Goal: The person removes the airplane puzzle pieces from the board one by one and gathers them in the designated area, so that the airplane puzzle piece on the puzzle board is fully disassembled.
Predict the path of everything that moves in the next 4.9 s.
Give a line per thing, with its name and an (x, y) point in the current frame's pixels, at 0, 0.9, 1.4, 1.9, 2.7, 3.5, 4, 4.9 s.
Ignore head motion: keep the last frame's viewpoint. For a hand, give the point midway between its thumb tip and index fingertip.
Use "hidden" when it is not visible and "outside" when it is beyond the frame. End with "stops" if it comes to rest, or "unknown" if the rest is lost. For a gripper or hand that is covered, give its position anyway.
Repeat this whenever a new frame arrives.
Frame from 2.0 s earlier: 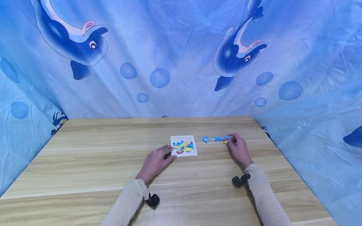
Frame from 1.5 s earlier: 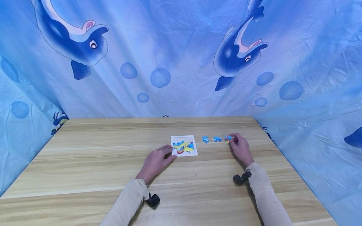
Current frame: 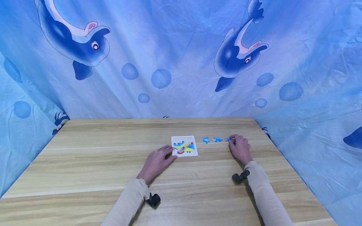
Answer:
right hand: (228, 140) (223, 140) (211, 141) (200, 141) (188, 143) (177, 145) stops

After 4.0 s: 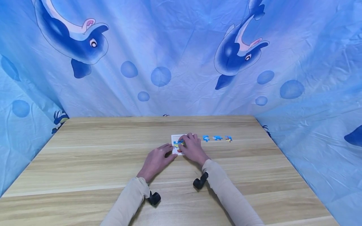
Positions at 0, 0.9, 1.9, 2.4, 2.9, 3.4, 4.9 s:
blue and yellow puzzle piece: (177, 144) (177, 144) (177, 143) (177, 143) (177, 143) (179, 142) (199, 144)
right hand: (175, 144) (175, 144) (175, 143) (175, 143) (174, 143) (175, 142) (197, 144)

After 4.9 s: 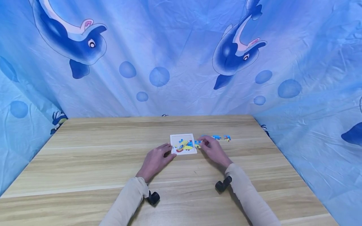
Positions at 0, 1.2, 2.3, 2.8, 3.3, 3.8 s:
blue and yellow puzzle piece: (198, 144) (207, 147) stops
right hand: (196, 143) (205, 147) stops

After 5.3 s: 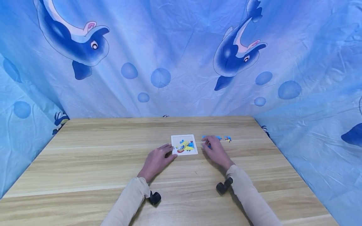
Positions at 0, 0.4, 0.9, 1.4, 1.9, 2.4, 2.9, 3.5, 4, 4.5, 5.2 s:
mostly yellow puzzle piece: (184, 143) (184, 143) (184, 143) (184, 143) (184, 143) (184, 143) (184, 142) (183, 141) (184, 141) (186, 141) (195, 141)
right hand: (199, 144) (193, 144) (185, 144) (182, 143) (181, 143) (180, 143) (179, 142) (179, 141) (180, 141) (182, 140) (193, 141)

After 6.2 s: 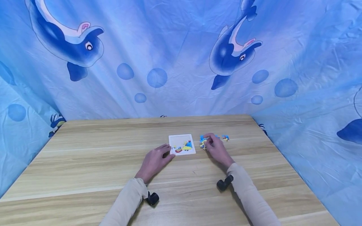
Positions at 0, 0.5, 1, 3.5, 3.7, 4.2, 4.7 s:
mostly yellow puzzle piece: (203, 144) (208, 142) (212, 144) (217, 146) stops
right hand: (201, 141) (206, 142) (210, 143) (216, 147) (216, 147) (216, 147) (212, 146)

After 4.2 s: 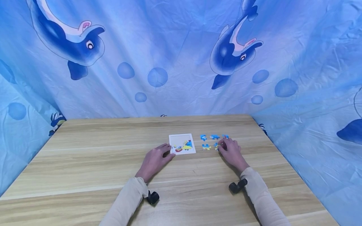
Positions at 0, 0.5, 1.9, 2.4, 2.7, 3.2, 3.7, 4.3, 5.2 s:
right hand: (216, 146) (212, 145) (192, 143) (187, 143) stops

